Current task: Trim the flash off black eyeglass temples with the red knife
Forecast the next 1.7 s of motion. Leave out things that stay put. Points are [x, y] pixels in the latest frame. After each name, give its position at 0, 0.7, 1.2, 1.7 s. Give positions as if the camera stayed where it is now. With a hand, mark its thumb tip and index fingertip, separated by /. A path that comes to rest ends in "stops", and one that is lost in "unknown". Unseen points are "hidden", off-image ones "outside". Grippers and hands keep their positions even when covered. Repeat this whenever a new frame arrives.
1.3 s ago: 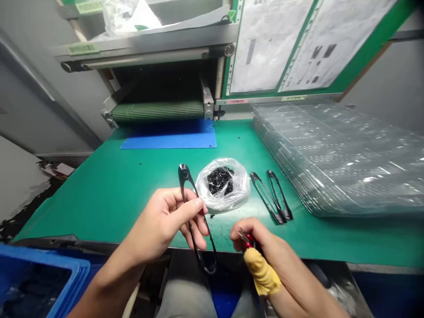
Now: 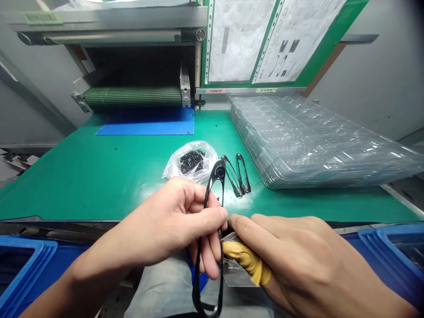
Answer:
red utility knife: [231, 237] [241, 230] [259, 201] [217, 199]
black looped eyeglass temple: [212, 238] [194, 192] [246, 232] [188, 221]
left hand: [235, 223]/[224, 248] [210, 191]/[207, 187] [202, 214]/[214, 204] [207, 214]/[211, 244]
right hand: [265, 249]/[240, 250] [208, 218]/[219, 232] [233, 180]/[241, 196] [229, 199]/[223, 208]

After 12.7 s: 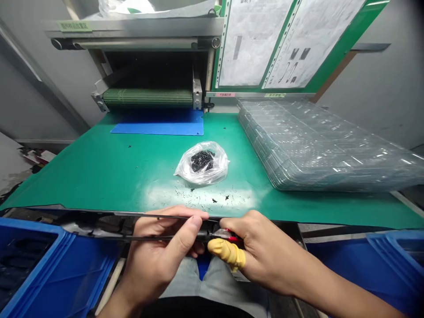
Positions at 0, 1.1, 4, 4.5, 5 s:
red utility knife: [230, 236] [232, 247] hidden [252, 249] [244, 249]
black looped eyeglass temple: [166, 227] [168, 226] [251, 177] stops
left hand: [199, 217]/[209, 218] [195, 208]/[202, 207] [152, 92]/[151, 88] unknown
right hand: [205, 244]/[240, 253] [196, 255]/[224, 255] unknown

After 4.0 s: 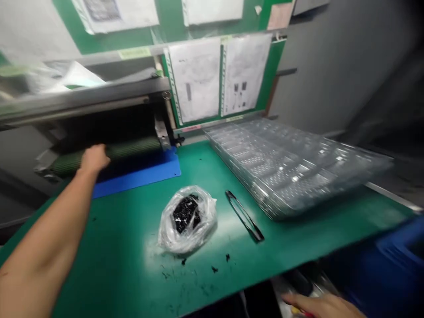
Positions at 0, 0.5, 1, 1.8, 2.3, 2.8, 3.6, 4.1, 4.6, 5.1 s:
black looped eyeglass temple: hidden hidden outside outside outside outside hidden hidden [202, 285] outside

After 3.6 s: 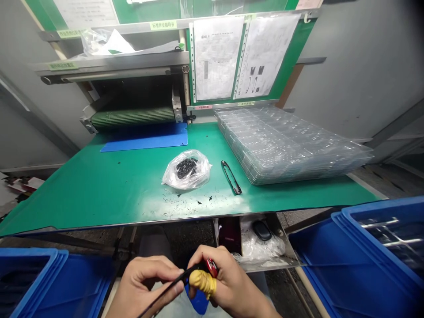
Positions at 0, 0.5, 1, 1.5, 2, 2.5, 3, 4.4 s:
red utility knife: [211, 268] [213, 252] [223, 208] [215, 221] [221, 200] [222, 189] [223, 238] [228, 227]
black looped eyeglass temple: [171, 286] [172, 281] [189, 184] [188, 197] [183, 216] [193, 164] [186, 205] [176, 211]
left hand: [184, 281]/[186, 287] [191, 260]/[191, 266] [190, 181]/[190, 181] [198, 182]/[199, 177] [203, 200]/[200, 203] [194, 165]/[193, 169] [183, 191]/[190, 188] [176, 199]/[193, 204]
right hand: [183, 284]/[188, 279] [184, 272]/[196, 266] [210, 186]/[211, 195] [210, 194]/[200, 198] [199, 206]/[206, 205] [213, 168]/[217, 176] [207, 212]/[211, 222] [207, 226]/[211, 232]

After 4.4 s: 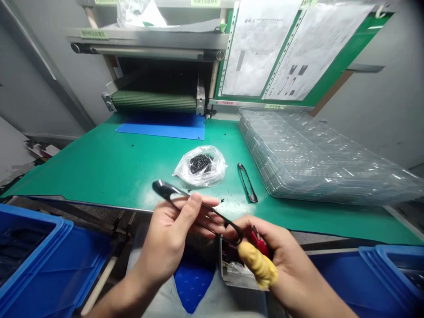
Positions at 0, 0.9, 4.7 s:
red utility knife: [260, 244] [242, 228] hidden
black looped eyeglass temple: [197, 209] [217, 240] hidden
left hand: [203, 197]/[219, 206] [239, 233]/[242, 269] unknown
right hand: [233, 236]/[234, 242] [266, 229]/[252, 241] outside

